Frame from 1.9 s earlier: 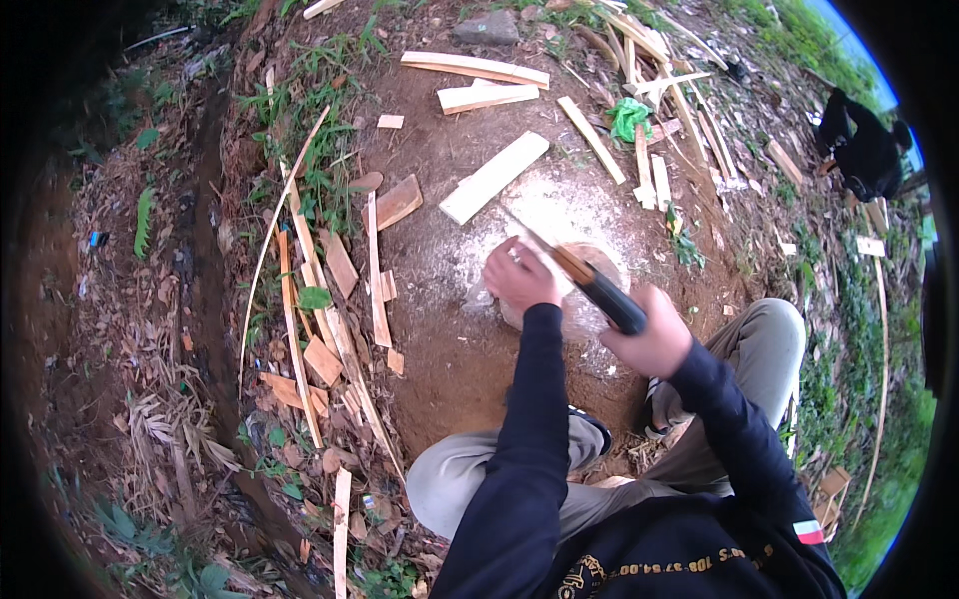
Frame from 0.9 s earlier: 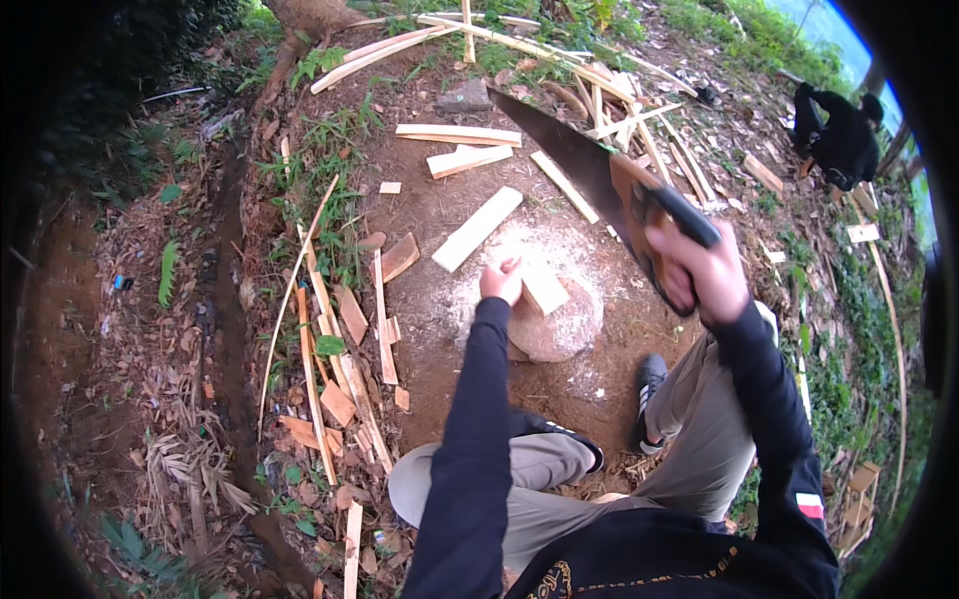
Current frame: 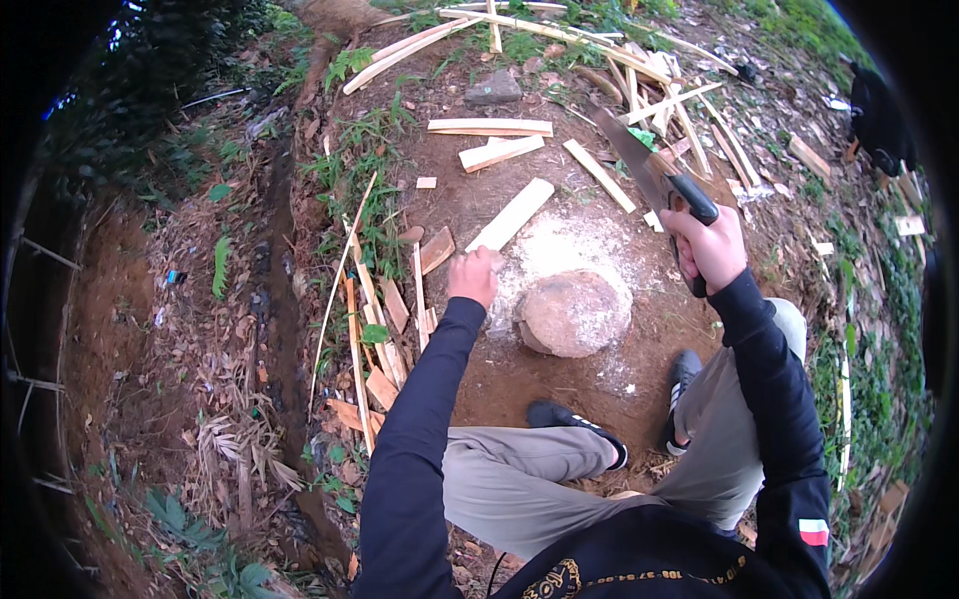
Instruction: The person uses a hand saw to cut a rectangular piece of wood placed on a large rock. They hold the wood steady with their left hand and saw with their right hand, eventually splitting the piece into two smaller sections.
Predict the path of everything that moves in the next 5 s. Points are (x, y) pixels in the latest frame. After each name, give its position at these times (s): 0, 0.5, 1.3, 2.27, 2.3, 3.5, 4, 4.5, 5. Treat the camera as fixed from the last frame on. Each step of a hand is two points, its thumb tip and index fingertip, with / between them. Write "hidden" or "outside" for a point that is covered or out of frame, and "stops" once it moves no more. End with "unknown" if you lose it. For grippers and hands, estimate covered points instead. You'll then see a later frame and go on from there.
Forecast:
hand saw with black and orange handle: (653, 180) (635, 185) (634, 204) (677, 190) (674, 190) (629, 243) (629, 257) stops
short pale wood block with a saw cut: (489, 265) (509, 268) (562, 320) (574, 279) (568, 285) (537, 309) stops
left hand: (497, 275)/(481, 260) (509, 268)/(497, 256) (554, 358)/(566, 286) (560, 313)/(548, 247) (558, 318)/(546, 254) (134, 431)/(77, 334) (220, 533)/(150, 473) (223, 549)/(189, 499) (170, 533)/(149, 481)
right hand: (666, 216)/(678, 234) (653, 218)/(665, 236) (648, 226)/(659, 238) (682, 212)/(699, 229) (679, 213)/(695, 229) (661, 249)/(669, 250) (668, 256)/(689, 271) (671, 261)/(688, 270) (666, 259)/(679, 265)

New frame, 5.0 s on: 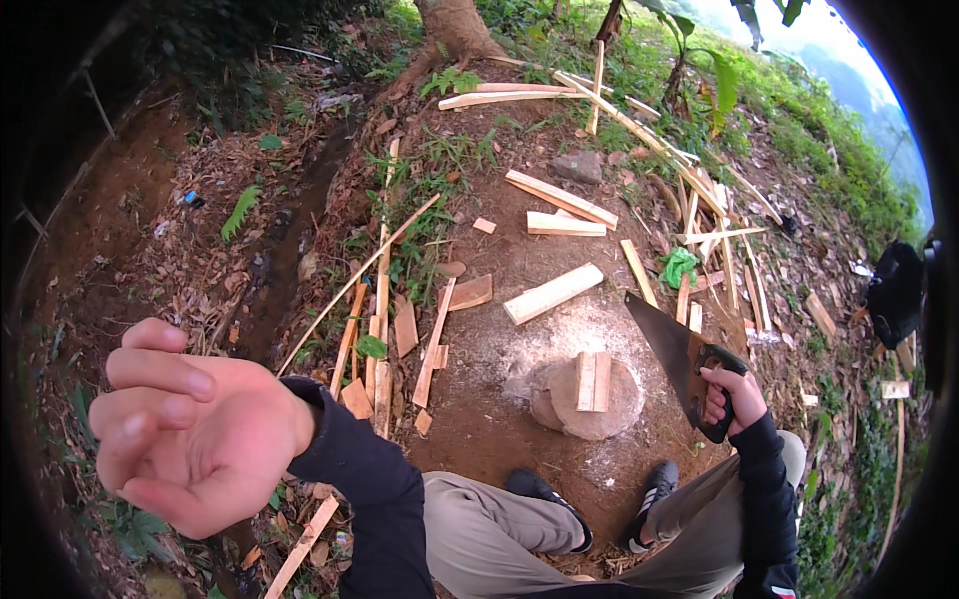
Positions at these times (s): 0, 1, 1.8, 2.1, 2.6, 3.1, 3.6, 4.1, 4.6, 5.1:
left hand: (133, 495)/(135, 409) (158, 515)/(180, 423) (173, 531)/(194, 437) (174, 540)/(189, 445) (179, 552)/(177, 457) (181, 552)/(181, 459) (180, 553)/(187, 462) (180, 556)/(187, 466) (183, 561)/(190, 466) (156, 549)/(134, 451)

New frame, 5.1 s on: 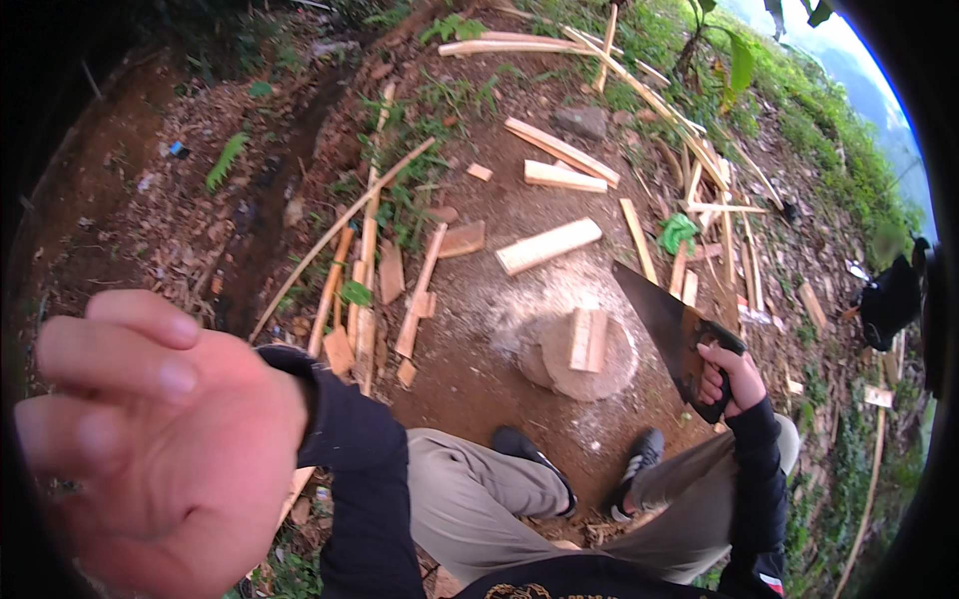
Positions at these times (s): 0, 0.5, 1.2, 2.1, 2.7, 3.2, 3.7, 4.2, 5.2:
hand saw with black and orange handle: (676, 329) (675, 333) (686, 334) (689, 360) (620, 381) (612, 387) (609, 384) (606, 364) (612, 350)
short pale wood block with a saw cut: (587, 340) (587, 340) (587, 340) (620, 370) (644, 308) (658, 305) (660, 306) (663, 295) (662, 297)
right hand: (705, 346)/(718, 363) (707, 348)/(716, 361) (697, 341)/(707, 355) (673, 415)/(679, 433) (619, 464)/(630, 475) (618, 471)/(629, 476) (619, 469)/(626, 474) (607, 449)/(616, 458) (609, 442)/(621, 454)

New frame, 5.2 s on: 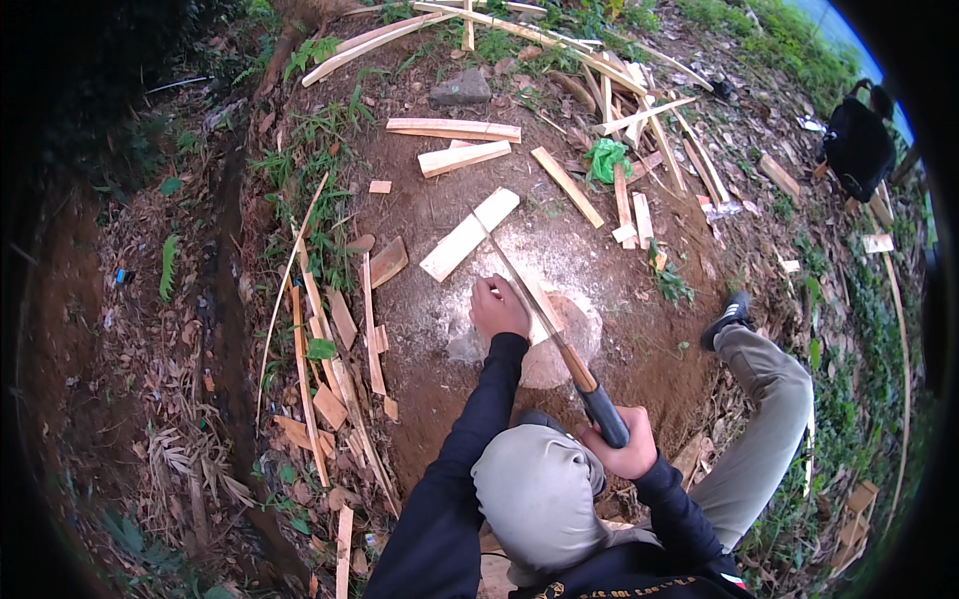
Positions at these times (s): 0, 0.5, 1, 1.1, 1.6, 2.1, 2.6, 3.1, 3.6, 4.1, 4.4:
hand saw with black and orange handle: (554, 334) (553, 331) (553, 332) (553, 332) (552, 331) (557, 344) (556, 343) (555, 333) (557, 330) (551, 336) (551, 314)
short pale wood block with a saw cut: (535, 310) (533, 311) (534, 311) (534, 311) (533, 312) (536, 309) (535, 307) (534, 305) (534, 303) (531, 302) (525, 294)
left hand: (497, 276)/(498, 288) (496, 278)/(497, 288) (495, 276)/(496, 287) (496, 276)/(497, 288) (495, 279)/(496, 290) (505, 282)/(498, 279) (512, 293)/(500, 283) (513, 293)/(500, 284) (514, 293)/(499, 284) (504, 284)/(495, 279) (499, 277)/(493, 276)

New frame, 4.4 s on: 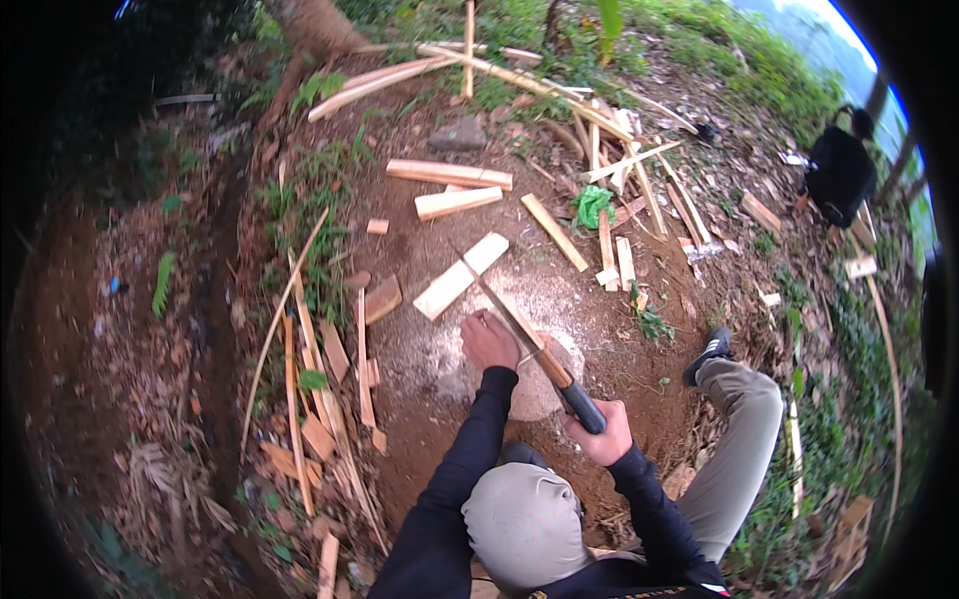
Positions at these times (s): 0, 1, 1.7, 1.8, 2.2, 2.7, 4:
hand saw with black and orange handle: (536, 349) (543, 367) (542, 363) (540, 365) (545, 363) (548, 365) (559, 339)
short pale wood block with a saw cut: (512, 331) (521, 343) (523, 341) (521, 342) (524, 340) (526, 343) (538, 338)
left hand: (489, 316)/(483, 314) (498, 324)/(493, 322) (496, 323)/(492, 321) (496, 324)/(492, 321) (498, 320)/(494, 320) (499, 323)/(496, 320) (520, 322)/(517, 318)
right hand: (565, 422)/(580, 430) (573, 441)/(592, 447) (562, 443)/(586, 446) (559, 443)/(584, 447) (557, 444)/(590, 450) (573, 454)/(601, 461) (584, 424)/(597, 426)

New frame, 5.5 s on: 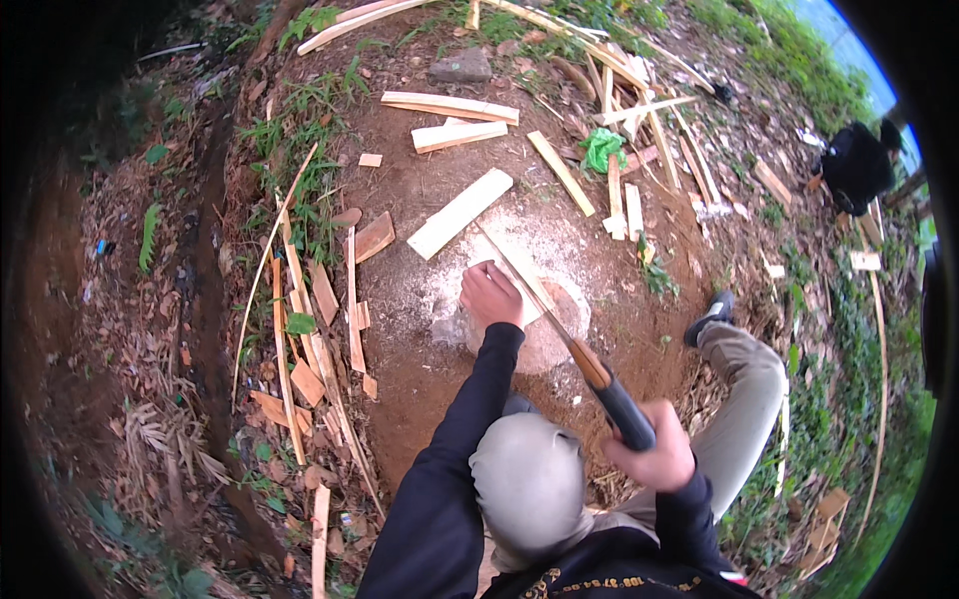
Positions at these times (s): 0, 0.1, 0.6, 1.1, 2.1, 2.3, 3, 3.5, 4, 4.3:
hand saw with black and orange handle: (571, 343) (553, 305) (541, 289) (540, 274) (538, 310) (538, 310) (539, 309) (557, 330) (540, 289) (555, 321)
left hand: (494, 269)/(490, 269) (497, 264)/(491, 265) (498, 265)/(496, 270) (516, 263)/(514, 271) (497, 259)/(492, 264) (492, 261)/(489, 266) (482, 267)/(481, 271) stops
right hand: (600, 432)/(619, 434) (580, 386)/(596, 391) (562, 377)/(580, 378) (564, 360)/(577, 359) (570, 409)/(584, 409) (573, 408)/(588, 409) (572, 398)/(598, 399) (587, 420)/(605, 416) (568, 380)/(589, 381) (587, 407)/(611, 414)

